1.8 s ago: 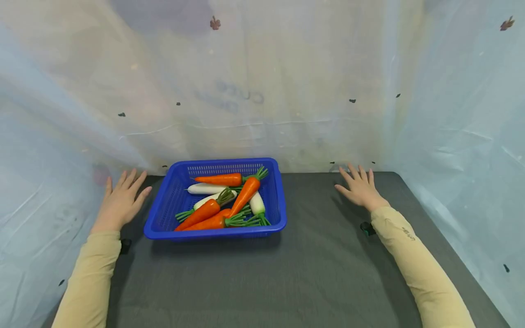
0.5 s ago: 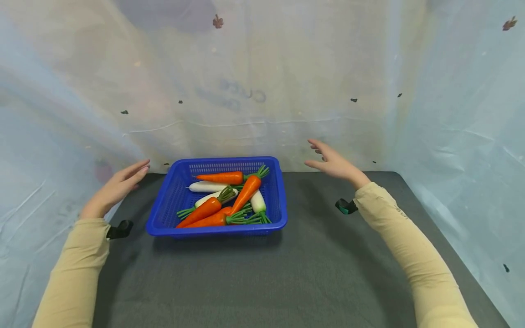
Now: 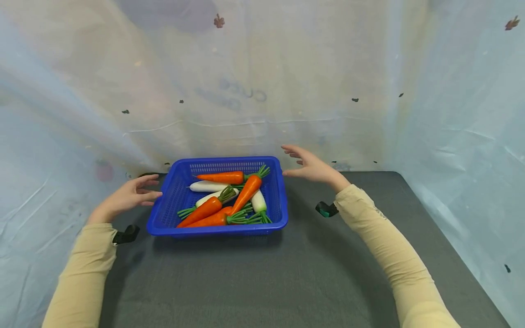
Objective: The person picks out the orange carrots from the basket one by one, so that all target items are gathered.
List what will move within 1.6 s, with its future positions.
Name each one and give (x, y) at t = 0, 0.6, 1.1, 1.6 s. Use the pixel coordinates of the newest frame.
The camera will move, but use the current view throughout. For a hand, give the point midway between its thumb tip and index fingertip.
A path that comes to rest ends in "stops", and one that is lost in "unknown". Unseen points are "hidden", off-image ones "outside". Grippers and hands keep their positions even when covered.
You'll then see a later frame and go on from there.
right hand: (278, 159) (253, 177) (246, 180) (245, 181)

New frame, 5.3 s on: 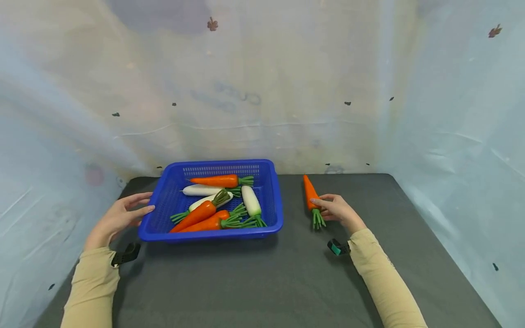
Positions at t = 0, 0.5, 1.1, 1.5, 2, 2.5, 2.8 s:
right hand: (313, 200) (304, 204) (302, 199) (305, 196) (308, 171) (269, 160) (242, 171)

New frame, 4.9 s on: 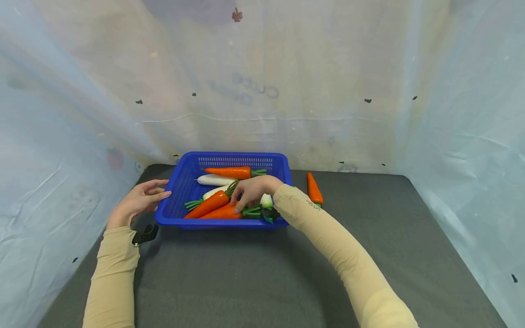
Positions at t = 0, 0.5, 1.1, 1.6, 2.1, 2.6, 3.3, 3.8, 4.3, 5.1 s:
orange carrot with green stems: (226, 213) (230, 209) (254, 183) (313, 176) (329, 184) (332, 188) (326, 193) (326, 194) (330, 194) (326, 195)
right hand: (228, 210) (235, 206) (259, 186) (315, 182) (335, 188) (335, 192) (330, 198) (332, 200) (334, 202) (336, 200)

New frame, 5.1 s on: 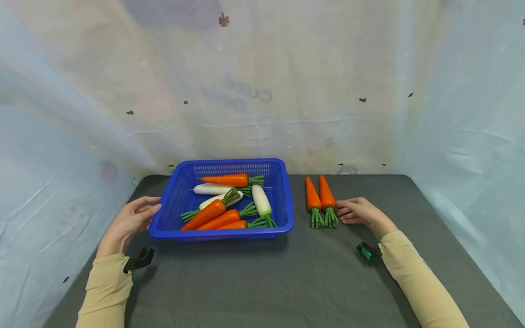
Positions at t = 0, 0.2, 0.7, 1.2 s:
right hand: (336, 203) (339, 196) (310, 161) (264, 151)

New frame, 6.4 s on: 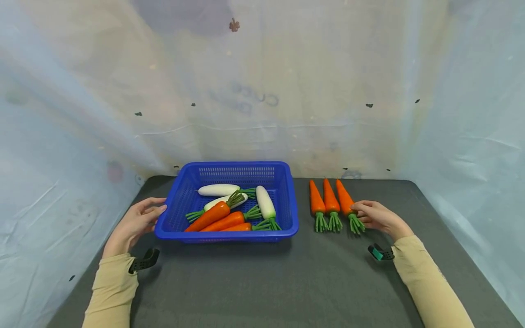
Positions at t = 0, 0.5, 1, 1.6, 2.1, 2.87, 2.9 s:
right hand: (348, 207) (345, 204) (347, 201) (356, 199) (345, 166) (255, 168) (252, 168)

